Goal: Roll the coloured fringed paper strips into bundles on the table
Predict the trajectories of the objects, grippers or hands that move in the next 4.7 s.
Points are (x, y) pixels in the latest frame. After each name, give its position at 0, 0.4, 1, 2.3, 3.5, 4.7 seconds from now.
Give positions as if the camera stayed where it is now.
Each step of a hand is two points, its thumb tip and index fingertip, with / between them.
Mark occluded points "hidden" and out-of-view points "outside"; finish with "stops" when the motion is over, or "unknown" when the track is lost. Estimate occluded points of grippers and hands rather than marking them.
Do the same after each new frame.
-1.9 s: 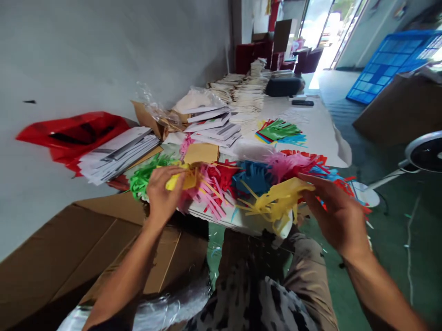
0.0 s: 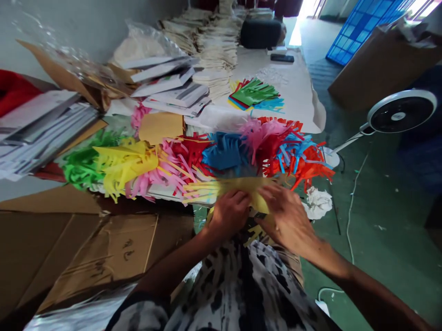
yellow fringed paper strip: (247, 188) (249, 195) (249, 195) (254, 195) (251, 194) (262, 194)
left hand: (247, 206)/(252, 200) (238, 204)/(241, 204) (234, 192)/(233, 196) (239, 205)/(250, 207) (235, 192)/(231, 197) (241, 207)/(253, 201)
right hand: (261, 212)/(258, 190) (266, 202)/(264, 207) (264, 193)/(268, 200) (264, 209)/(259, 201) (267, 193)/(267, 195) (290, 201)/(281, 199)

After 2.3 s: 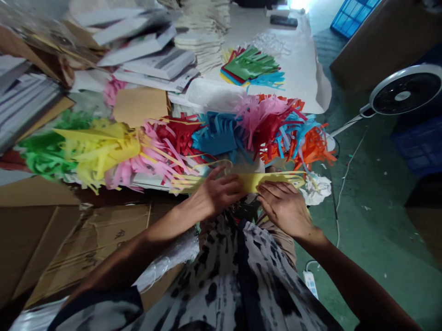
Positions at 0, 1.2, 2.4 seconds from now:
left hand: (234, 193)/(246, 195) (230, 180)/(226, 185) (236, 195)/(249, 188)
right hand: (260, 197)/(255, 188) (264, 179)/(264, 182) (289, 188)/(279, 186)

